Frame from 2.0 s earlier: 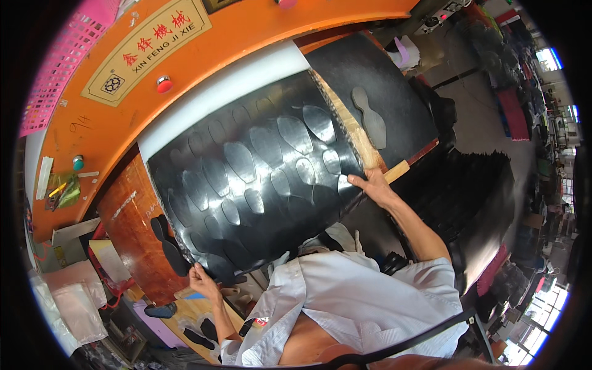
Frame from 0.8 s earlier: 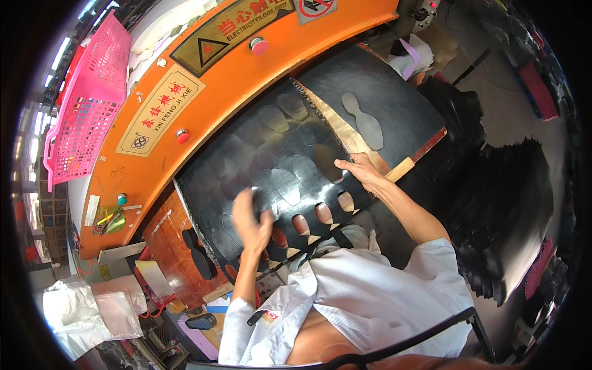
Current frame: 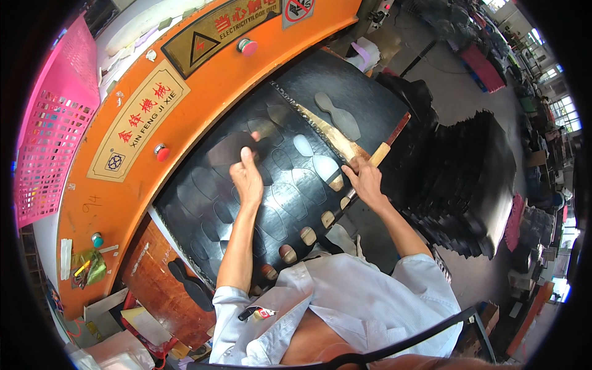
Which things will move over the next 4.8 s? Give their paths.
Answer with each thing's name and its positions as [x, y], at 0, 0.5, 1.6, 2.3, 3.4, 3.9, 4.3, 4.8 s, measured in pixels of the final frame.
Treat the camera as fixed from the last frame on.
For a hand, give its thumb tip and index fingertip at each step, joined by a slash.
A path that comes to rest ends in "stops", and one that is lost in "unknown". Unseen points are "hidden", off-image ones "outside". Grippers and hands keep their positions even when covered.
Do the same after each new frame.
black die-cut rubber sheet: [264, 190] [253, 186] [253, 191] [252, 197] [246, 182] [245, 182] stops
stack of black insoles: [236, 148] [307, 189] [304, 206] [283, 232] [254, 205] [201, 201] [193, 215] [255, 234]
left hand: [252, 148]/[258, 137] [307, 204]/[312, 175] [299, 219]/[308, 196] [279, 243]/[288, 220] [259, 208]/[261, 196] [200, 199]/[208, 189] [202, 223]/[199, 205] [252, 240]/[254, 218]
right hand: [344, 165]/[350, 169] [326, 192]/[327, 193] [320, 208]/[319, 210] [299, 235]/[299, 229] [285, 200]/[283, 213] [274, 227]/[278, 218] [267, 239]/[283, 230] [270, 228]/[274, 234]

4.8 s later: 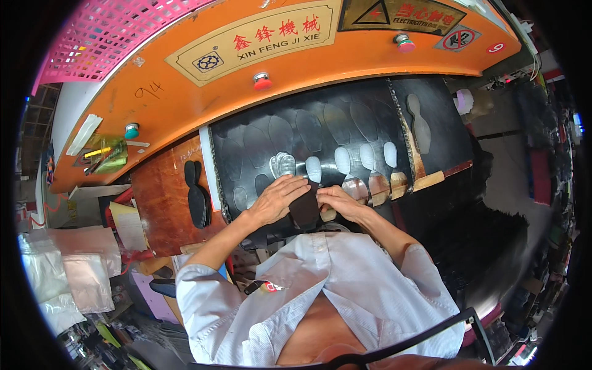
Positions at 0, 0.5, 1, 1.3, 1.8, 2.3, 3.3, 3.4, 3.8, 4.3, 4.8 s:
black die-cut rubber sheet: [310, 143] [312, 149] [313, 150] [314, 147] [316, 145] [317, 147] [318, 149] [318, 149] [321, 150] [319, 146] [305, 150]
stack of black insoles: [299, 199] [259, 192] [249, 191] [268, 198] [266, 196] [239, 162] [243, 205] [244, 205] [244, 204] [247, 191] [248, 125]
left hand: [292, 203]/[307, 184] [257, 196]/[258, 177] [262, 192]/[261, 172] [273, 201]/[278, 181] [259, 217]/[279, 191] [249, 170]/[255, 157] [240, 208]/[257, 191] [239, 210]/[257, 195] [236, 225]/[253, 196] [236, 200]/[242, 184] [245, 133]/[242, 120]
right hand: [313, 200]/[313, 207] [309, 205]/[310, 203] [281, 206]/[290, 204] [276, 205]/[283, 199] [278, 208]/[276, 209] [280, 192]/[278, 207] [260, 213]/[261, 215] [261, 213]/[261, 215] [258, 213]/[260, 215] [254, 199]/[249, 213] [238, 215]/[240, 229]

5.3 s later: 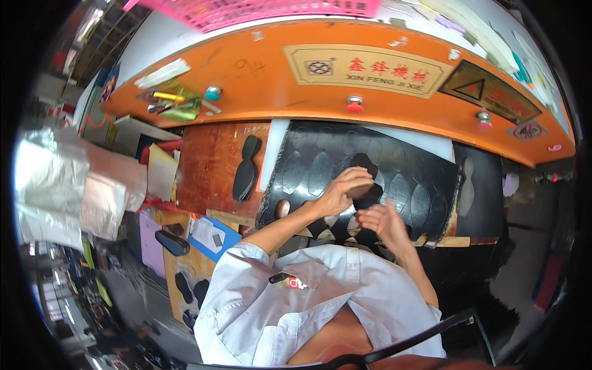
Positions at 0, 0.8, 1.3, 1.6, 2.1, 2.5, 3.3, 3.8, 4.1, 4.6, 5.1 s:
black die-cut rubber sheet: [356, 180] [356, 180] [360, 187] [378, 184] [384, 183] [398, 176] [402, 173] [373, 187] [363, 193] [359, 189] [358, 192]
stack of black insoles: [364, 183] [321, 184] [224, 174] [232, 168] stops
stack of black insoles: hidden hidden hidden hidden hidden hidden hidden hidden [384, 140] [401, 201] [407, 199]
left hand: [361, 197]/[371, 182] [323, 179]/[324, 171] [226, 170]/[225, 165] [349, 184]/[357, 166] [410, 198]/[423, 180] [402, 196]/[418, 176] [407, 190]/[419, 167] [417, 181]/[428, 175] [390, 141]/[393, 138] [389, 192]/[411, 186] [398, 202]/[413, 187]
right hand: [377, 199]/[359, 207] [385, 186]/[384, 179] [445, 213]/[450, 218] [435, 213]/[432, 219] [424, 200]/[421, 205] [427, 196]/[417, 198] [428, 194]/[417, 197] [431, 200]/[421, 202] [432, 206]/[424, 214] [419, 217]/[425, 215] [414, 212]/[411, 212]

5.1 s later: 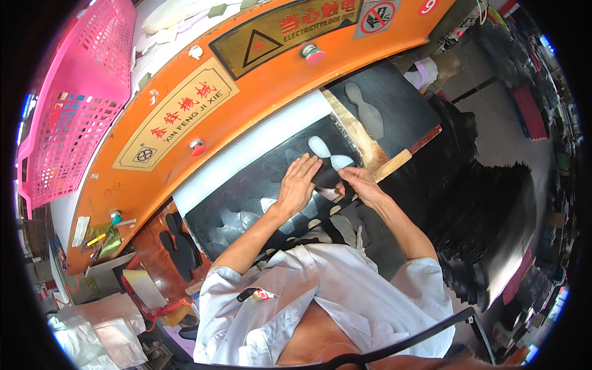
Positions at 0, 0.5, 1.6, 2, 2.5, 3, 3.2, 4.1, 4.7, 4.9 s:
stack of black insoles: [319, 173] [284, 184] [296, 185] [212, 164] [275, 214] [268, 204] [206, 190] [255, 224] [202, 191] [210, 187]
left hand: [313, 181]/[316, 160] [276, 187]/[284, 168] [294, 191]/[296, 176] [227, 163]/[235, 160] [270, 227]/[280, 203] [268, 208]/[267, 191] [219, 191]/[222, 180] [253, 234]/[259, 213] [214, 202]/[189, 188] [223, 227]/[214, 212]
right hand: [336, 178]/[334, 179] [323, 195]/[328, 186] [309, 189]/[307, 194] [308, 190]/[308, 198] [287, 220]/[287, 217] [291, 205]/[290, 218] [292, 210]/[295, 219] [269, 224]/[270, 232] [265, 221]/[269, 233] [266, 229]/[277, 230]

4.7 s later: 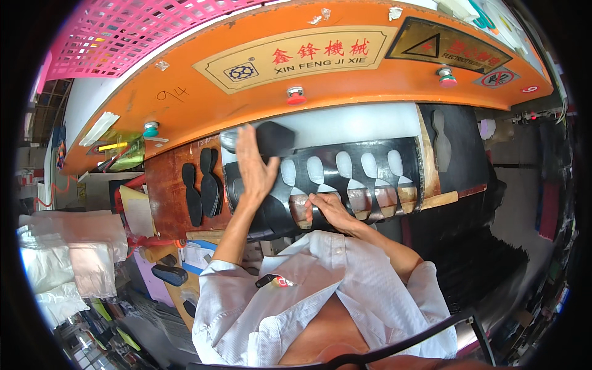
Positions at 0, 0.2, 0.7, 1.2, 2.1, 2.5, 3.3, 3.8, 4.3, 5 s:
black die-cut rubber sheet: [326, 185] [326, 182] [318, 190] [274, 208] [270, 204] [262, 222] [246, 232] [257, 220] [260, 212] [240, 229]
small stack of black insoles: hidden hidden hidden [282, 204] [210, 185] [267, 209] [270, 203] [249, 203] [197, 201] [259, 197]
left hand: [269, 156]/[249, 130] [266, 185]/[264, 166] [266, 219]/[274, 192] [274, 210]/[287, 190] [217, 181]/[224, 172] [261, 223]/[269, 200] [268, 220]/[272, 196] [251, 205]/[254, 191] [221, 197]/[212, 180] [259, 202]/[254, 190]
right hand: [310, 197]/[307, 209] [309, 204]/[316, 209] [284, 218]/[290, 216] [295, 198]/[295, 204] [276, 222]/[273, 217] [280, 215]/[274, 212] [286, 199]/[275, 199] [284, 207]/[280, 208] [279, 197]/[283, 204] [266, 186]/[267, 189]

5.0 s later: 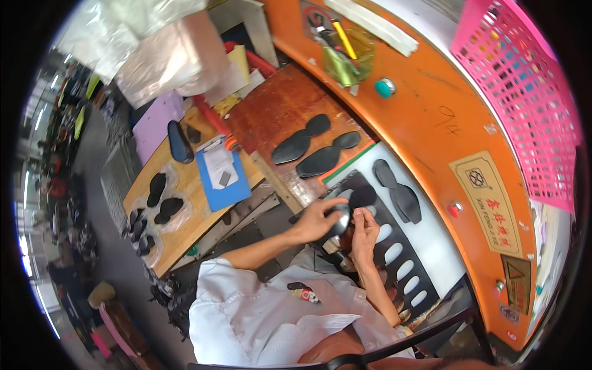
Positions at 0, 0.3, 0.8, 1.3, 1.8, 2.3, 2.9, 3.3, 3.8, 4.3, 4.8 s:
black die-cut rubber sheet: [381, 259] [381, 259] [394, 252] [402, 275] [372, 292] [305, 330] [209, 367] [214, 367] hidden hidden hidden
stack of black insoles: [398, 191] [398, 191] [398, 191] [398, 191] [398, 191] [398, 191] [398, 191] [398, 191] [398, 191] [396, 187] [368, 249]
small stack of black insoles: [344, 211] [302, 140] [301, 138] [301, 138] [301, 138] [301, 138] [301, 138] [301, 138] [301, 138] [301, 138] hidden
left hand: [342, 214]/[346, 202] [301, 137]/[307, 128] [308, 197]/[309, 185] [333, 180]/[329, 187] [352, 211]/[340, 212] [345, 305]/[340, 299] [220, 357]/[217, 362] [240, 330]/[248, 329] [309, 291]/[315, 288] [300, 264]/[304, 260] [326, 254]/[329, 250]
right hand: [359, 212]/[352, 213] [375, 243]/[373, 240] [420, 308]/[429, 313] [412, 309]/[408, 310] [350, 337]/[339, 336] [281, 363]/[283, 362] [155, 367]/outside [200, 289]/[199, 288] [356, 320]/[359, 320] [379, 188]/[401, 178] [359, 244]/[368, 233]

